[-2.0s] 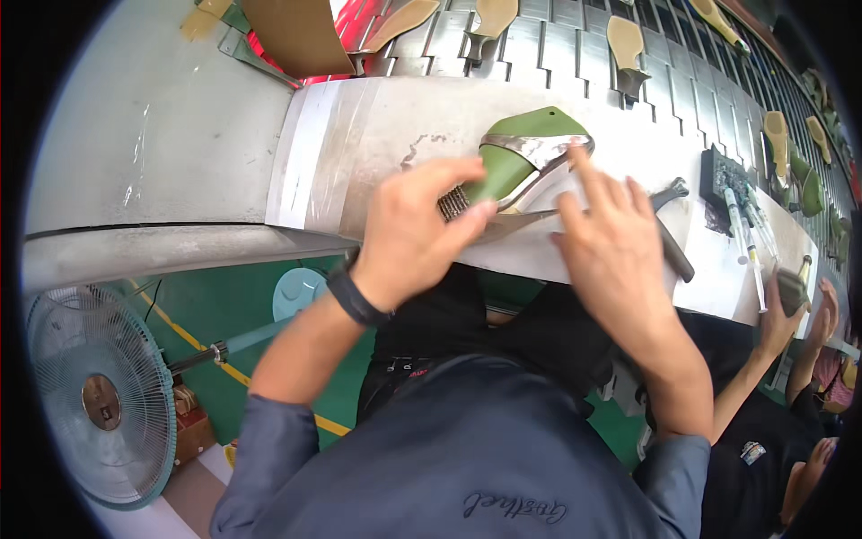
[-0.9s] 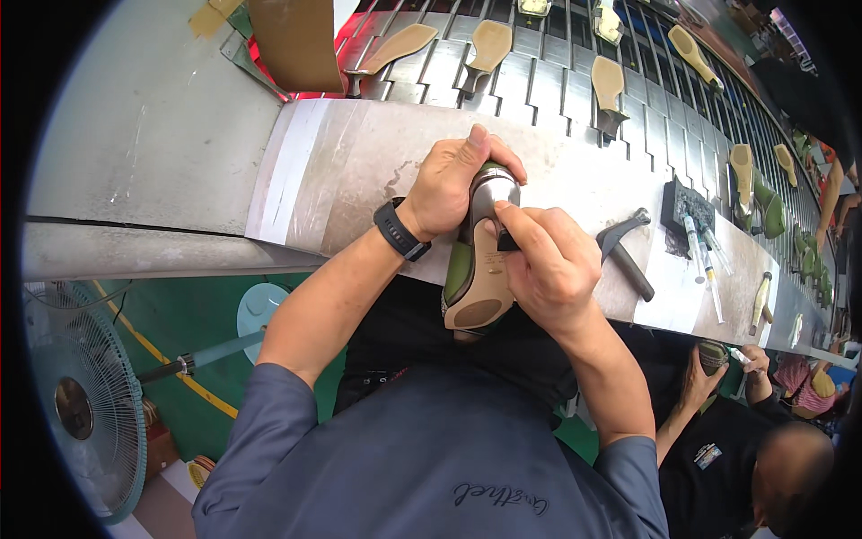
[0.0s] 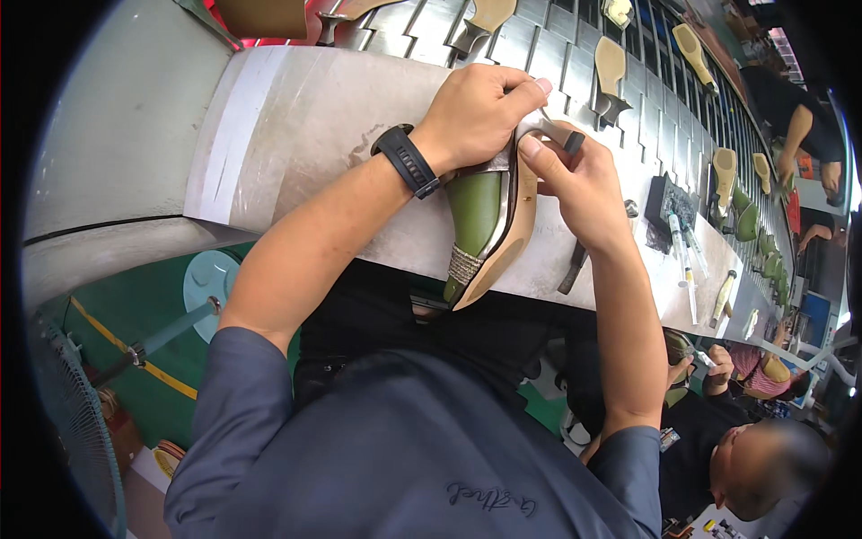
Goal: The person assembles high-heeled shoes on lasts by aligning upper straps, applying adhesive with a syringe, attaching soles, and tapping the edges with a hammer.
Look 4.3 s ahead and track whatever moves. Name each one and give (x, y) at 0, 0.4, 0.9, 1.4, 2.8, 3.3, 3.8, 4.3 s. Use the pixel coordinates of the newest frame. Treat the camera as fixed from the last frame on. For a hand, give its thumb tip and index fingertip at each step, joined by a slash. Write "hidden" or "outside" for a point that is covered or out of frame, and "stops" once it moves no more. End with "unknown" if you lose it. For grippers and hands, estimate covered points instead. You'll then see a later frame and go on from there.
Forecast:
green-lasted silver high-heeled shoe with tan sole: (492, 202) (490, 204) (463, 156) (485, 187) (491, 183) (480, 201) (509, 198) (523, 189)
black cobbler's hammer: (576, 263) (576, 263) (576, 263) (576, 263) (576, 263) (576, 263) (615, 268) (594, 242)
left hand: (544, 84)/(533, 101) (543, 81)/(532, 99) (431, 191)/(407, 127) (469, 224)/(458, 192) (460, 224)/(460, 214) (452, 233)/(465, 166) (503, 221)/(544, 141) (485, 222)/(547, 152)
right hand: (523, 136)/(523, 137) (508, 142)/(512, 139) (481, 177)/(515, 129) (502, 210)/(514, 194) (495, 215)/(516, 209) (557, 204)/(585, 169) (572, 235)/(584, 213) (569, 223)/(562, 205)

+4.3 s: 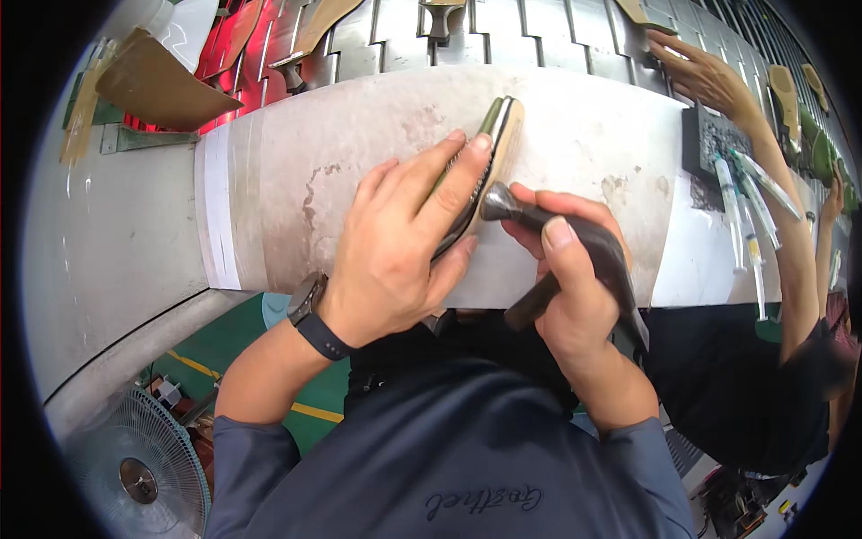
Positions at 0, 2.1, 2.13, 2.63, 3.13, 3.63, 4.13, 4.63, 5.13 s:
green-lasted silver high-heeled shoe with tan sole: (474, 189) (442, 201) (442, 204) (448, 196) (478, 185) (349, 145) (303, 317) (357, 239) (360, 243)
black cobbler's hammer: (572, 249) (459, 346) (459, 349) (474, 349) (596, 225) (634, 199) outside (514, 363) (468, 370)
left hand: (450, 236)/(480, 134) (437, 275)/(417, 165) (438, 275)/(418, 164) (455, 273)/(419, 159) (482, 205)/(470, 107) (445, 216)/outside (474, 340)/(464, 278) (445, 316)/(383, 290) (431, 306)/(398, 293)
right hand: (549, 218)/(539, 191) (439, 325)/(437, 295) (440, 323)/(439, 294) (440, 307)/(442, 278) (533, 171)/(534, 148) (598, 154)/(591, 142) outside/(529, 501) (484, 345)/(482, 317) (442, 353)/(437, 320)

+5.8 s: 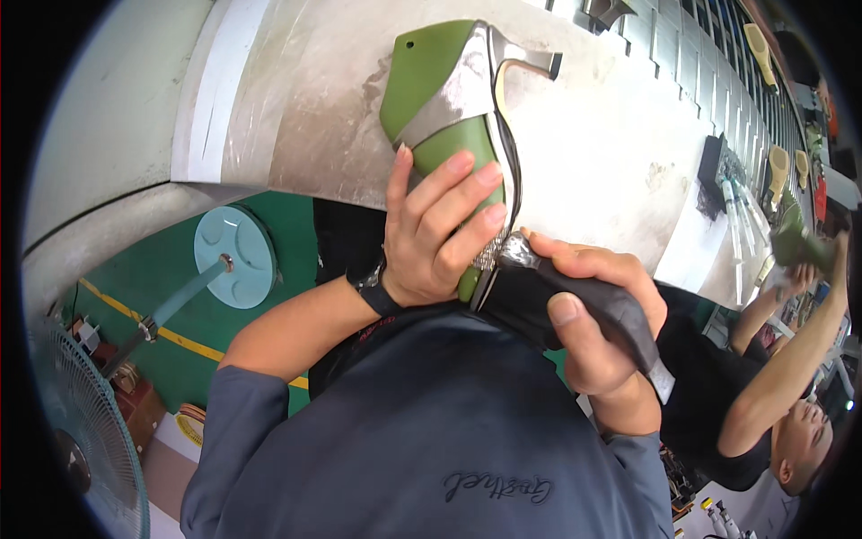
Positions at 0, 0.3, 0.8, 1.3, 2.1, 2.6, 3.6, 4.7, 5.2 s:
green-lasted silver high-heeled shoe with tan sole: (455, 139) (453, 143) (471, 161) (462, 145) (454, 133) (456, 133) (466, 147) (465, 212) (455, 226)
black cobbler's hammer: (599, 303) (621, 219) (614, 139) (608, 131) (603, 86) (685, 303) (587, 62) (620, 177) (620, 177)
left hand: (495, 225)/(498, 210) (499, 233)/(500, 224) (505, 256)/(507, 246) (507, 246)/(505, 237) (503, 228)/(504, 217) (511, 237)/(492, 197) (505, 244)/(504, 226) (492, 314)/(530, 292) (491, 322)/(525, 304)
right hand: (548, 301)/(561, 259) (585, 220)/(575, 187) (571, 146)/(562, 114) (558, 131)/(553, 102) (546, 81)/(535, 85) (680, 308)/(677, 244) (527, 74)/(530, 76) (732, 212)/(730, 189) (557, 391)/(554, 325)

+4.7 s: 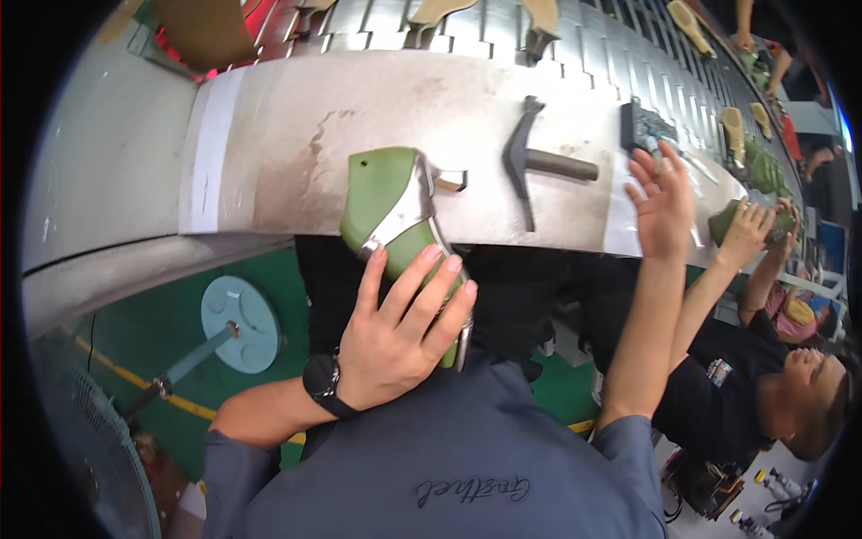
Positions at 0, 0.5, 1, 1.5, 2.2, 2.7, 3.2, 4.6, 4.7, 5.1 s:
green-lasted silver high-heeled shoe with tan sole: (401, 229) (399, 244) (386, 237) (339, 190) outside outside stops
glue syringe with green tip: hidden (487, 280) (629, 188) (674, 163) (674, 163) hidden hidden hidden hidden hidden
green last with silver and glitter straps: outside outside outside outside outside outside outside (386, 210) (389, 211) (367, 260)
tan sole with silver heel: (541, 20) (541, 20) (541, 20) (541, 20) (541, 20) (561, 28) outside (463, 133) (474, 138) (474, 138)
left hand: (442, 311)/(465, 281) (444, 320)/(464, 293) (421, 322)/(400, 270) (294, 257)/(283, 211) (372, 191)/(366, 166) (361, 193)/(353, 173) (341, 205)/(336, 194) (346, 231)/(346, 189) (348, 234)/(345, 191) (383, 238)/(362, 185)
right hand: (660, 162)/(658, 145) (504, 360)/(486, 300) (638, 211)/(621, 183) (649, 207)/(602, 190) outside (560, 36)/(569, 33) outside (457, 120)/(468, 92) (454, 152)/(454, 118) (508, 383)/(504, 348)

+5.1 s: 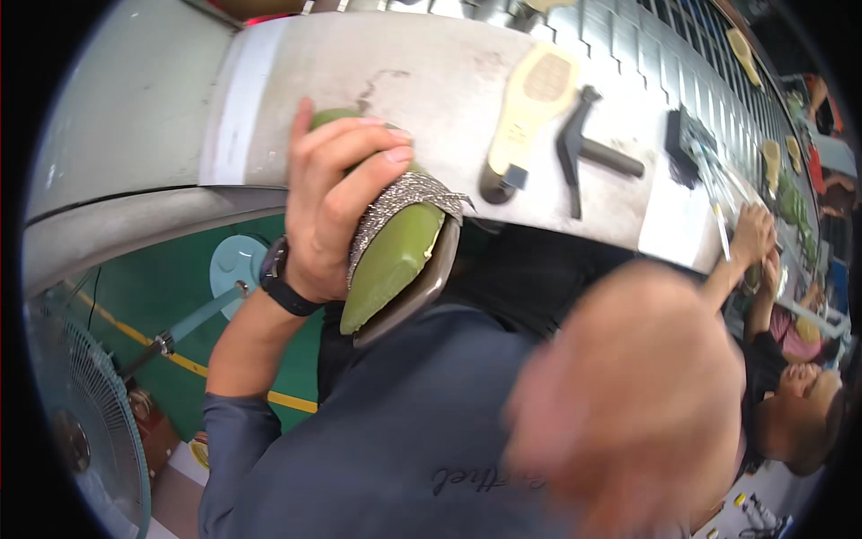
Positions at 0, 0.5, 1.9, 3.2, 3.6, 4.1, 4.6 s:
green last with silver and glitter straps: (391, 229) (343, 183) (364, 187) (338, 157) (314, 141) (356, 124) (386, 96)
left hand: (424, 205)/(412, 145) (305, 223)/(286, 113) (338, 231)/(296, 116) (313, 152)/(275, 62) (255, 111)/(236, 53) (242, 85)/(275, 11) outside
right hand: (553, 378)/(571, 341) (371, 208)/(377, 138) (390, 159)/(383, 136) (371, 96)/(361, 82) (347, 143)/(284, 66) (343, 53)/(318, 38) (382, 20)/(379, 16)

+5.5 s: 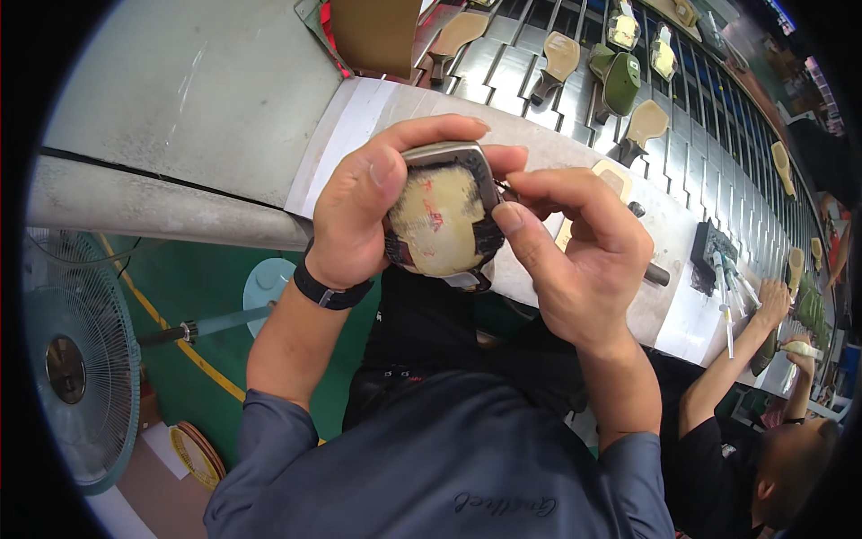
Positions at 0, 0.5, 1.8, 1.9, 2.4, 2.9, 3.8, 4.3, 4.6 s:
green last with silver and glitter straps: (442, 213) (451, 298) (435, 334) (438, 334) (428, 301) (432, 299) (385, 231) (356, 232) (361, 232)
left hand: (363, 136)/(470, 115) (465, 364)/(458, 281) (449, 391)/(436, 346) (453, 386)/(442, 341) (454, 313)/(428, 239) (463, 315)/(437, 230) (415, 231)/(392, 160) (388, 237)/(370, 165) (387, 235)/(373, 163)
right hand: (502, 211)/(517, 172) (529, 300)/(542, 284) (496, 350)/(505, 338) (493, 357)/(504, 345) (500, 314)/(516, 280) (510, 294)/(525, 288) (474, 263)/(449, 229) (448, 258)/(419, 233) (439, 237)/(436, 213)

